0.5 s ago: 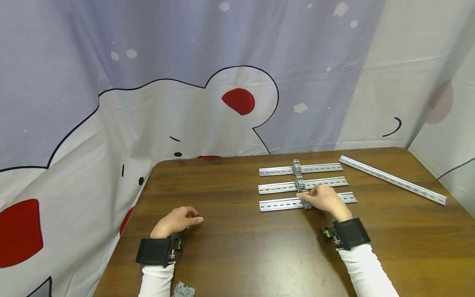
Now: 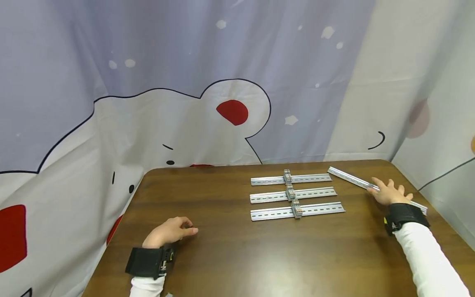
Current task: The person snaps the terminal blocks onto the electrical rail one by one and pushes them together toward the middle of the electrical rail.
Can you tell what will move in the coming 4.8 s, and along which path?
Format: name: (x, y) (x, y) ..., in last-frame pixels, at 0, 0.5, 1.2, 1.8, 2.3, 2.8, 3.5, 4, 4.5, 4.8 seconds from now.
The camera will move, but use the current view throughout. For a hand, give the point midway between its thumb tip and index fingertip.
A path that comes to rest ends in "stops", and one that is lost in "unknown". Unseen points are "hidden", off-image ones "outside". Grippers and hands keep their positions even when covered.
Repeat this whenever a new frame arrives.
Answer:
slotted metal DIN rail: (376, 189) (379, 191) (400, 214) (425, 247) (416, 260) (382, 261) (335, 250) (304, 248) (288, 245) (279, 244)
left hand: (193, 227) (193, 243) (188, 261) unknown
right hand: (363, 182) (372, 191) (401, 215) (429, 250) (410, 255) (378, 262) (336, 251) (306, 248) (291, 245) (282, 244)

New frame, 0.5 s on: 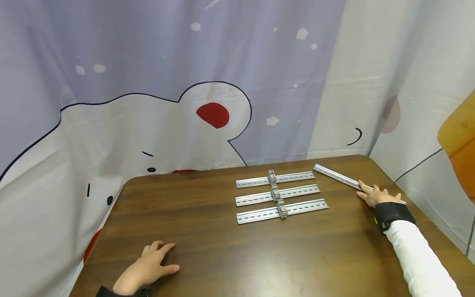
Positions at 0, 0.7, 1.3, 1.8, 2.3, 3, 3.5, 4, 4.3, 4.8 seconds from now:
slotted metal DIN rail: (359, 186) (379, 206) (403, 237) (395, 250) (365, 254) (321, 247) (290, 248) (274, 246) (266, 246) (263, 246)
left hand: (178, 253) (174, 272) unknown
right hand: (353, 185) (380, 207) (406, 238) (389, 246) (361, 255) (321, 248) (293, 248) (277, 246) (269, 245) (265, 246)

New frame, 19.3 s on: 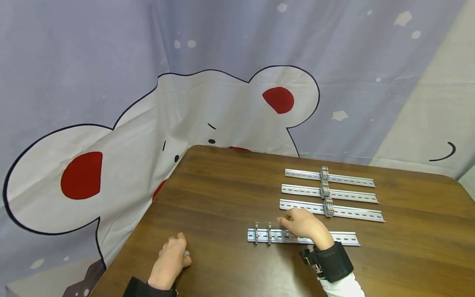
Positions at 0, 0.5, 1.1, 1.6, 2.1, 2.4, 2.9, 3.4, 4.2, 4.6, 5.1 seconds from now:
grey terminal block: (186, 254) (223, 222) (261, 203) (274, 210) (277, 210) (279, 203) (305, 222) (325, 237) (320, 234) (321, 233) (314, 235)
left hand: (183, 249) (224, 222) (261, 196) (270, 202) (272, 202) (274, 199) (262, 225) (250, 233) stops
right hand: (279, 223) (284, 216) (263, 209) (273, 206) (278, 202) (281, 203) (305, 219) (325, 231) (319, 234) stops

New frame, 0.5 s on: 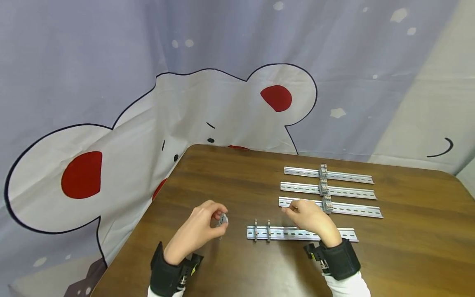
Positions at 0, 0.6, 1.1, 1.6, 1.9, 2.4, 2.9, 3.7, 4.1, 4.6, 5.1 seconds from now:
grey terminal block: (223, 219) (260, 200) (273, 207) (276, 207) (277, 200) (303, 218) (323, 233) (319, 230) (319, 230) (313, 231) (301, 230)
left hand: (224, 219) (260, 193) (268, 199) (271, 199) (272, 196) (261, 222) (250, 230) stops
right hand: (283, 213) (262, 206) (272, 203) (276, 199) (280, 200) (304, 216) (324, 228) (317, 231) (318, 230) (316, 233) (304, 232)

